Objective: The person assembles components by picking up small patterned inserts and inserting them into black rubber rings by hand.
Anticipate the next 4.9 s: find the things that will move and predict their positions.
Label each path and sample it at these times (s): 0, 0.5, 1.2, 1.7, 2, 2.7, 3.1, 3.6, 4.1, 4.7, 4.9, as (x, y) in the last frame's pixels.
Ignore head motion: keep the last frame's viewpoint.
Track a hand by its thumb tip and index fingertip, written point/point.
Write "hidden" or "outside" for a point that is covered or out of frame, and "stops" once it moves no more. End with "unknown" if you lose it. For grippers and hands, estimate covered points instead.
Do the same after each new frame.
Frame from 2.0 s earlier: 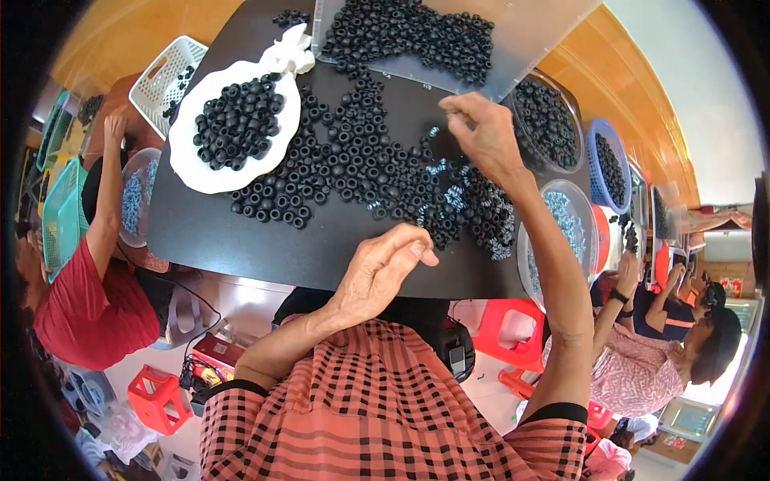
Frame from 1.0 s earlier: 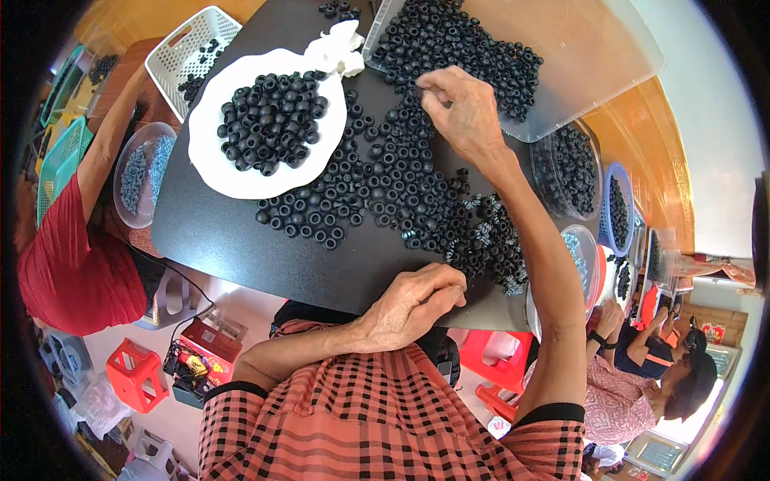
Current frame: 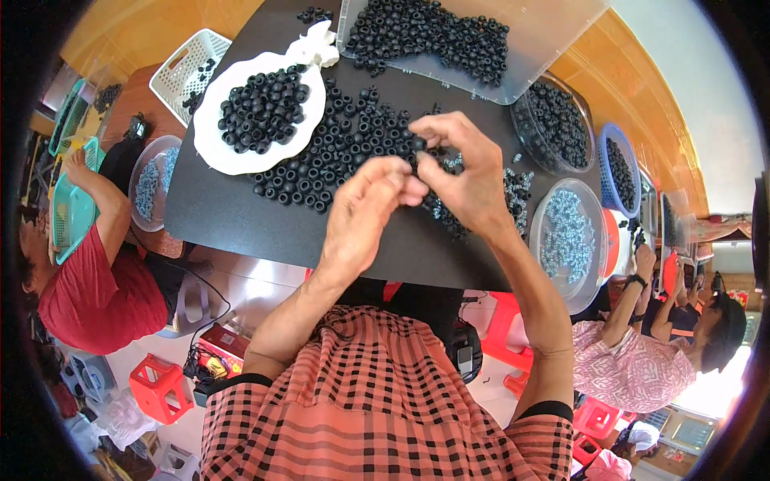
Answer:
black rubber ring: (417, 144) (424, 183) (430, 197) (413, 208) (417, 214) (408, 200) (412, 201) (422, 206) (424, 207) (440, 229) (429, 221)
left hand: (392, 174)/(412, 171) (415, 187)/(426, 176) (415, 195)/(436, 190) (405, 211)/(422, 207) (409, 218)/(425, 213) (397, 205)/(415, 195) (402, 203)/(419, 199) (415, 209)/(428, 209) (418, 209)/(430, 206) (433, 236)/(444, 227) (423, 227)/(435, 220)
right hand: (427, 156)/(421, 126) (439, 196)/(446, 169) (433, 207)/(433, 185) (449, 136)/(440, 123) (422, 75)/(417, 63) (430, 150)/(424, 142) (430, 208)/(425, 200) (434, 213)/(436, 206) (438, 207)/(438, 199) (459, 183)/(457, 170) (466, 105)/(461, 97)

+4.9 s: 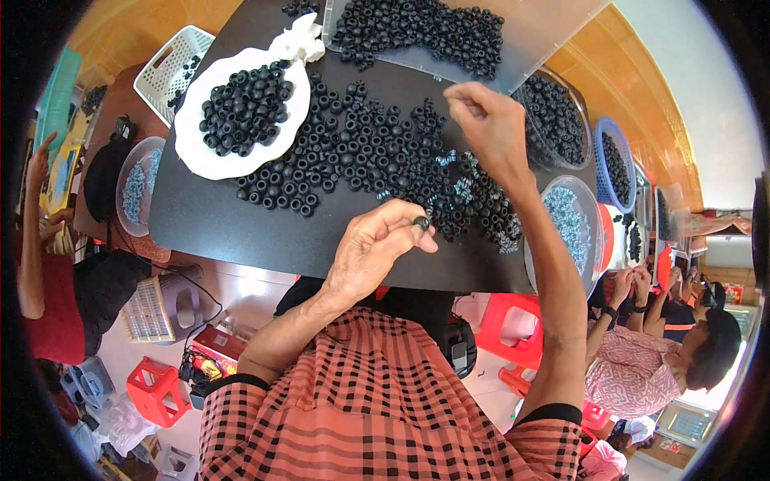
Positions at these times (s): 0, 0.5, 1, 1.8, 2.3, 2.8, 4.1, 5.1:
left hand: (415, 230)/(427, 222) (416, 228)/(429, 222) (407, 212)/(423, 207) (412, 215)/(424, 212) (414, 219)/(425, 213) (411, 218)/(428, 211) (402, 211)/(419, 216) (419, 223)/(427, 229)
right hand: (459, 101)/(455, 92) (436, 117)/(436, 107) (436, 197)/(432, 185) (435, 212)/(432, 204) (432, 216)/(429, 206) (435, 226)/(433, 192) (413, 218)/(422, 195) (546, 101)/(553, 88)

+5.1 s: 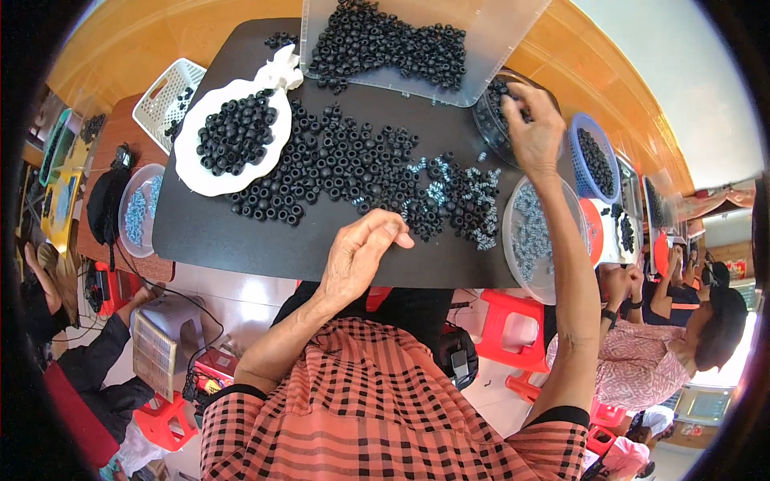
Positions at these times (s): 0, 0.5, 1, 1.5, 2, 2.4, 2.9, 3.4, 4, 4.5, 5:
black rubber ring: hidden hidden (372, 103) (393, 149) (397, 195) (406, 204) (400, 216) (399, 216) (394, 212) (393, 215) (392, 209)
left hand: (393, 225)/(403, 232) (403, 234)/(413, 240) (405, 237)/(415, 242) (369, 197)/(384, 200) (379, 195)/(398, 192) (386, 201)/(401, 197) (394, 218)/(407, 212) (392, 218)/(406, 213) (388, 213)/(403, 207) (383, 212)/(397, 207) (380, 212)/(396, 203)
right hand: (508, 101)/(513, 89) (374, 90)/(365, 81) (379, 107)/(369, 97) (400, 160)/(391, 131) (401, 213)/(399, 181) (410, 217)/(406, 193) (420, 99)/(414, 90) (420, 115)/(416, 107) (402, 201)/(399, 195) (401, 214)/(400, 203) (403, 215)/(403, 206)

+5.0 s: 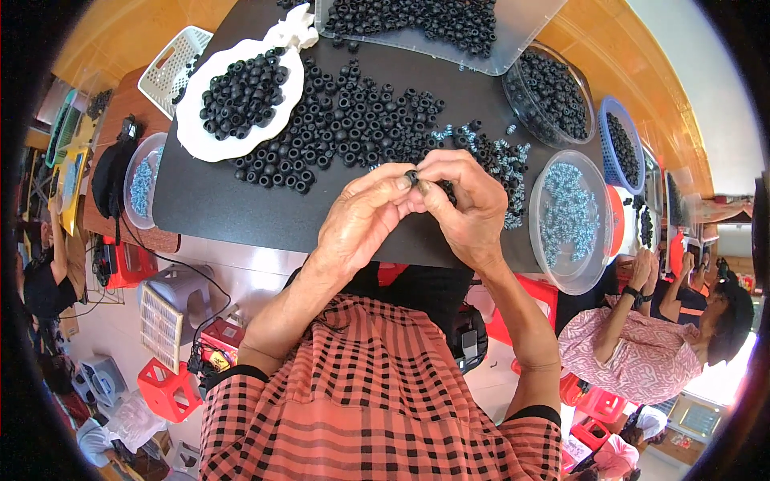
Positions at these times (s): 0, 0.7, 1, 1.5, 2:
black rubber ring: (411, 177) (425, 193) (426, 194) (415, 180) (416, 183)
left hand: (398, 180)/(416, 171) (417, 197)/(431, 191) (418, 200)/(431, 193) (406, 183)/(423, 181) (409, 185)/(425, 180)
right hand: (423, 184)/(423, 174) (442, 90)/(434, 78) (439, 93)/(429, 82) (429, 177)/(423, 169) (430, 185)/(426, 172)

